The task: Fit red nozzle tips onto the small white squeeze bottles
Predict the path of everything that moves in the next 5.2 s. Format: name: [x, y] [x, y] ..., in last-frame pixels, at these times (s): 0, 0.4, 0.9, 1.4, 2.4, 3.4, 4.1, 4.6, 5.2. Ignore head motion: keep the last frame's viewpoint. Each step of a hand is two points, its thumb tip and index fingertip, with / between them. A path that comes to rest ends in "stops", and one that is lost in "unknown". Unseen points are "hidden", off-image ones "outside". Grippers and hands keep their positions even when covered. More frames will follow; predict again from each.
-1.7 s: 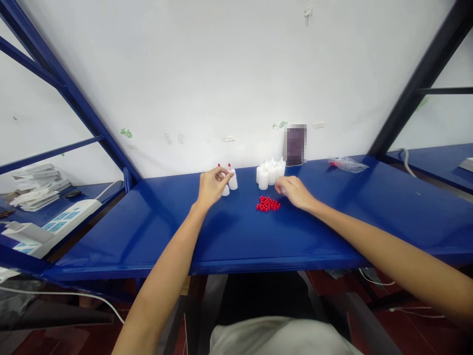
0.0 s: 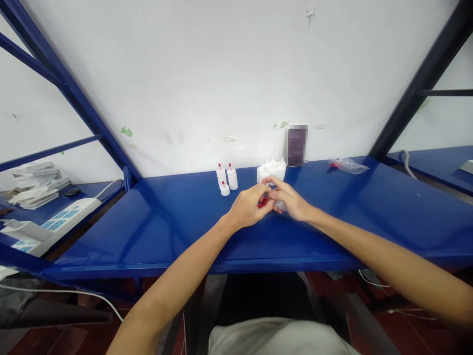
small white squeeze bottle: [279, 204] [279, 185] [275, 179] [279, 183] [264, 178] [266, 182] [265, 184] [270, 180] [268, 186]
red nozzle tip: hidden hidden hidden hidden hidden hidden hidden [257, 203] [259, 185]
left hand: [275, 201]/[273, 200] [223, 171]/[223, 176] [222, 177]/[219, 182] [222, 174]/[215, 182] [251, 188]/[248, 203] [256, 203]/[258, 207] [259, 209]/[259, 206] [259, 203]/[258, 204] [261, 187]/[261, 185]
right hand: [269, 193]/[263, 188] [273, 182]/[269, 181] [276, 185]/[272, 176] [275, 185]/[273, 184] [262, 172]/[261, 164] [264, 172]/[265, 171] [263, 174]/[260, 173] [265, 180]/[261, 179] [263, 189]/[268, 194]

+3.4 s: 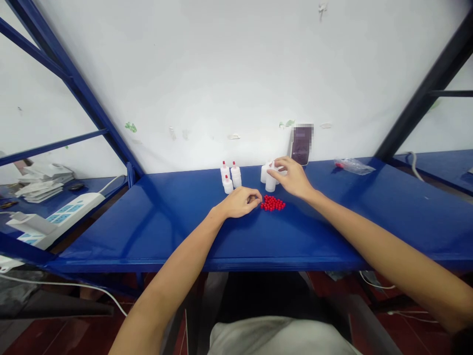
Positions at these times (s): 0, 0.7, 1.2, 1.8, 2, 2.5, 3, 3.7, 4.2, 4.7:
red nozzle tip: hidden hidden [260, 201] [263, 184] [264, 185] [247, 174] [230, 164] [224, 171] [263, 181] hidden
left hand: [260, 202]/[261, 206] [263, 208]/[263, 205] [262, 202]/[262, 203] [265, 186]/[265, 184] [267, 186]/[267, 185] [272, 187]/[271, 186] [236, 168]/[234, 166] [226, 173]/[224, 173] [263, 181]/[262, 178] [265, 188]/[268, 187]
right hand: [268, 170]/[270, 169] [267, 173]/[264, 172] [269, 179]/[265, 178] [267, 188]/[272, 193] [266, 185]/[276, 194] [263, 182]/[275, 193] [269, 175]/[267, 187] [270, 174]/[268, 186] [266, 175]/[270, 193] [260, 184]/[270, 195]

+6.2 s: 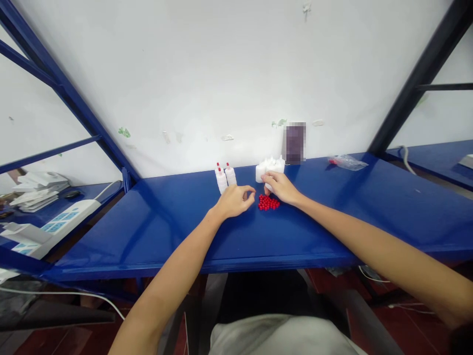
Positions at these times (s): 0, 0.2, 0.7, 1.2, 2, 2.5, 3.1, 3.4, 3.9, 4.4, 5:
red nozzle tip: hidden hidden hidden [259, 200] [258, 182] [257, 182] hidden hidden hidden hidden [235, 183]
left hand: [249, 191]/[248, 196] [257, 199]/[265, 192] [259, 199]/[267, 199] [258, 200]/[262, 200] [259, 184]/[258, 182] [260, 185]/[257, 181] [241, 185]/[244, 180] [259, 186]/[263, 184] [260, 190]/[267, 183] [257, 187]/[255, 185] [234, 185]/[239, 184]
right hand: [260, 176]/[264, 187] [263, 173]/[263, 184] [264, 171]/[264, 183] [263, 172]/[264, 184] [257, 180]/[266, 195] [255, 182]/[261, 192] [259, 178]/[259, 191] [258, 181]/[265, 197] [259, 187]/[258, 189] [254, 183]/[251, 180] [256, 182]/[255, 182]

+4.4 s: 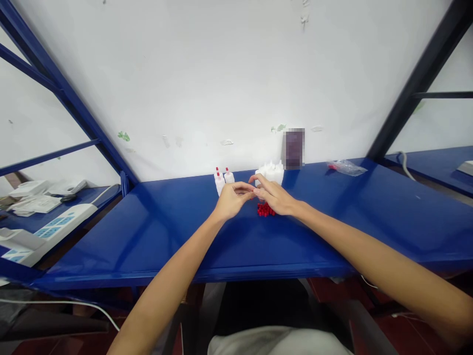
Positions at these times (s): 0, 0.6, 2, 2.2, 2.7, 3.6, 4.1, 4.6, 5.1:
small white squeeze bottle: hidden hidden [268, 203] [267, 203] [259, 187] [237, 192] [239, 192] [234, 192] [234, 192]
small white squeeze bottle: hidden hidden hidden hidden hidden hidden hidden [274, 184] [287, 183]
left hand: [257, 194]/[255, 191] [233, 191]/[238, 190] [262, 193]/[266, 190] [263, 194]/[266, 190] [262, 195]/[264, 194] [236, 187]/[233, 186] [239, 184]/[234, 184] [243, 186]/[236, 192] [254, 206]/[247, 216]
right hand: [254, 189]/[251, 186] [255, 188]/[254, 188] [257, 193]/[254, 194] [258, 192]/[254, 193] [260, 194]/[253, 184] [266, 191]/[263, 197] [264, 189]/[266, 198] [269, 185]/[274, 190] [282, 170]/[285, 176]

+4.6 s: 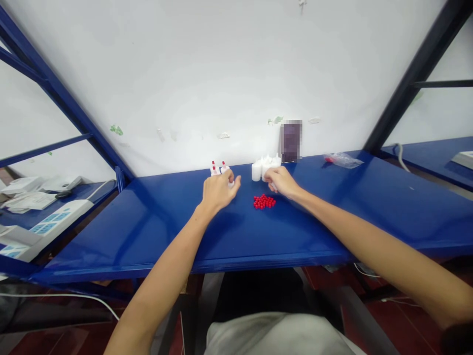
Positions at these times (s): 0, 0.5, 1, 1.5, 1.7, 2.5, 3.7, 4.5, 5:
small white squeeze bottle: [271, 176] [283, 174] [275, 166] [266, 169] [266, 170] [266, 170] [267, 181] [268, 173] [266, 176]
left hand: [240, 179]/[233, 184] [250, 198]/[244, 208] [253, 199]/[261, 193] [254, 201]/[264, 197] [253, 201]/[263, 197] [254, 201]/[263, 194] [254, 201]/[261, 200] stops
right hand: [265, 177]/[270, 182] [278, 162]/[282, 167] [272, 155]/[276, 151] [264, 159]/[266, 155] [264, 158]/[266, 155] [267, 159]/[265, 157] [261, 171]/[260, 173] [261, 174]/[260, 172] [259, 176]/[258, 178]

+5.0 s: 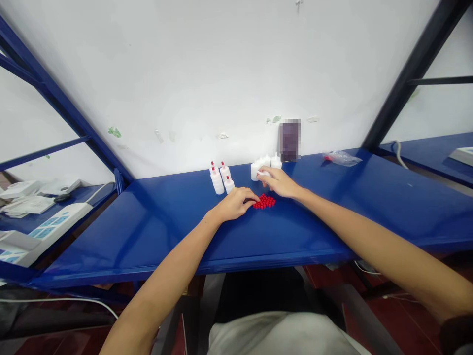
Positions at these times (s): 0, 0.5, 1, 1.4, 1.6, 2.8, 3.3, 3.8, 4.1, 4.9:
red nozzle tip: [256, 201] [249, 183] [253, 184] [250, 183] [232, 169] [245, 176] hidden hidden hidden hidden
left hand: [256, 202]/[261, 203] [250, 182]/[250, 182] [256, 186]/[256, 185] [256, 184]/[255, 183] [235, 172]/[235, 171] [244, 176]/[248, 176] [256, 185]/[259, 182] [253, 186]/[259, 182] [256, 187]/[261, 183] [223, 168]/[227, 164]
right hand: [258, 176]/[257, 178] [257, 185]/[263, 189] [255, 185]/[265, 193] [251, 181]/[265, 193] [253, 177]/[258, 190] [259, 172]/[263, 189] [256, 183]/[263, 191] [252, 183]/[261, 193] [252, 182]/[262, 193] [253, 179]/[255, 185]

